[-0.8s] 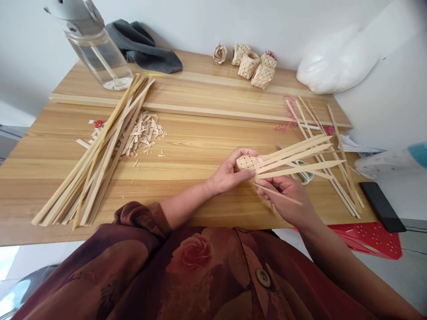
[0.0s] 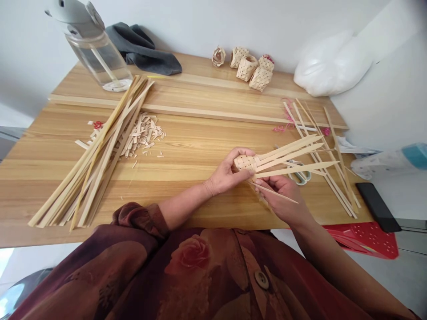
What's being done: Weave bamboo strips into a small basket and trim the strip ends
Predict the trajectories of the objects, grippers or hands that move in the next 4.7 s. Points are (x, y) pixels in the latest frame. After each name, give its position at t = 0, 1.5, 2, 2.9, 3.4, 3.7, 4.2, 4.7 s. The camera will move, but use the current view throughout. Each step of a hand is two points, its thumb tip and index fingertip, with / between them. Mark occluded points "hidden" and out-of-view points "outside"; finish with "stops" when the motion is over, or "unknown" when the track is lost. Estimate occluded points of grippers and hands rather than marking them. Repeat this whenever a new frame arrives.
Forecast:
partly woven bamboo basket with long loose strip ends: (249, 164) (247, 162) (244, 158) (237, 158) (235, 162) (232, 161) stops
left hand: (255, 173)/(252, 157) (252, 170)/(250, 154) (245, 156)/(246, 148) (234, 151)/(231, 152) (230, 147)/(231, 150) (227, 141)/(228, 144) (236, 140)/(235, 150) (231, 138)/(232, 149)
right hand: (252, 182)/(255, 186) (249, 173)/(254, 179) (279, 169)/(278, 161) (242, 174)/(238, 167) (241, 164)/(236, 164) (238, 169)/(236, 169) (238, 165)/(232, 160) (235, 166)/(231, 162)

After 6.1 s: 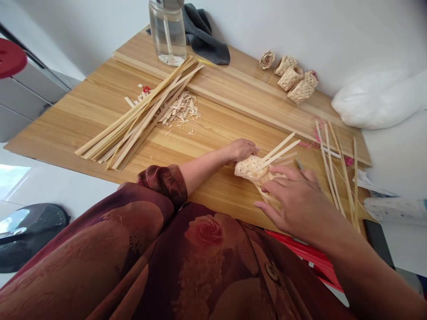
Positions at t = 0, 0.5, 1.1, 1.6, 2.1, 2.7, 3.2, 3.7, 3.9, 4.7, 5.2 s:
partly woven bamboo basket with long loose strip ends: (252, 168) (251, 154) (252, 151) (260, 153) (262, 146) (265, 154) stops
left hand: (259, 151)/(253, 157) (251, 133)/(249, 143) (255, 128)/(253, 140) (270, 136)/(264, 140) (272, 157)/(264, 138) (270, 168)/(268, 147) (272, 174)/(271, 149) (270, 173)/(275, 150) (270, 174)/(275, 151) (269, 171)/(272, 150) (269, 171)/(270, 150)
right hand: (258, 201)/(260, 192) (280, 196)/(280, 194) (278, 190)/(277, 184) (298, 183)/(297, 177) (293, 190)/(287, 181) (304, 181)/(300, 178) (296, 175)/(296, 173) (283, 177)/(280, 182) (279, 178)/(280, 183) (274, 178)/(278, 185) (275, 181)/(278, 187)

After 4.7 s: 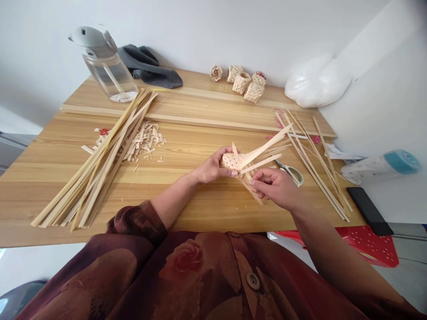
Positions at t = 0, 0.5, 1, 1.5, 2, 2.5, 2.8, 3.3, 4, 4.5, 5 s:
left hand: (239, 177)/(238, 154) (239, 176)/(238, 155) (241, 180)/(242, 156) (241, 177)/(239, 156) (239, 170)/(237, 154) (241, 171)/(238, 155) (241, 173)/(238, 155) (240, 173)/(239, 154) (240, 161)/(236, 155) (235, 153)/(233, 156) (235, 152)/(231, 155)
right hand: (247, 181)/(254, 186) (249, 184)/(254, 188) (247, 184)/(254, 190) (250, 183)/(254, 188) (251, 178)/(255, 183) (250, 184)/(256, 189) (251, 186)/(257, 192) (250, 186)/(256, 193) (252, 181)/(257, 187) (256, 171)/(260, 175) (252, 165)/(259, 169)

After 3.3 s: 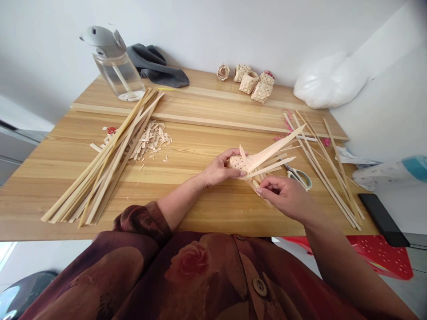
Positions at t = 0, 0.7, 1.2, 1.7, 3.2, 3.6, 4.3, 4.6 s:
left hand: (247, 176)/(246, 156) (247, 163)/(242, 156) (242, 155)/(239, 157) (242, 153)/(237, 156) (247, 164)/(243, 154) (247, 166)/(245, 155) (248, 170)/(249, 158) (249, 171)/(249, 157)
right hand: (257, 189)/(262, 196) (259, 184)/(264, 190) (263, 174)/(267, 178) (260, 167)/(267, 172) (259, 179)/(263, 185) (258, 180)/(263, 187) (255, 184)/(260, 191) (255, 180)/(260, 189)

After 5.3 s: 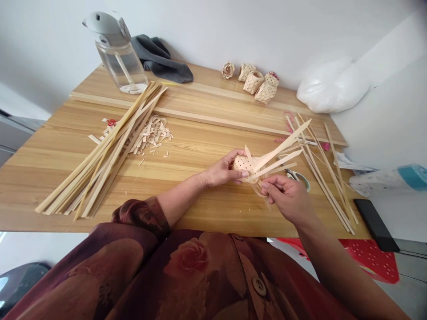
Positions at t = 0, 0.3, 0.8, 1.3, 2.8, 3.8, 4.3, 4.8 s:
left hand: (251, 176)/(249, 158) (252, 179)/(252, 160) (250, 182)/(250, 159) (251, 183)/(252, 159) (251, 187)/(256, 160) (254, 185)/(255, 159) stops
right hand: (260, 183)/(262, 188) (258, 183)/(259, 189) (255, 187)/(255, 189) (256, 189)/(256, 191) (259, 197)/(256, 195) (255, 193)/(256, 194) (254, 193)/(256, 195) (256, 195)/(259, 196)

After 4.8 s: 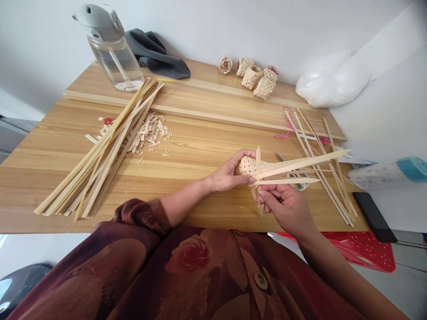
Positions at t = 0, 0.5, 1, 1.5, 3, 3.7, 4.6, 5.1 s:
left hand: (256, 182)/(256, 158) (257, 181)/(253, 161) (245, 170)/(245, 156) (246, 169)/(245, 156) (256, 182)/(256, 156) (256, 182)/(259, 153) (258, 179)/(255, 157) (258, 178)/(255, 158)
right hand: (256, 190)/(259, 191) (255, 191)/(259, 193) (250, 179)/(254, 185) (251, 182)/(256, 189) (259, 190)/(263, 192) (260, 191)/(261, 193) (258, 191)/(261, 195) (257, 189)/(261, 194)

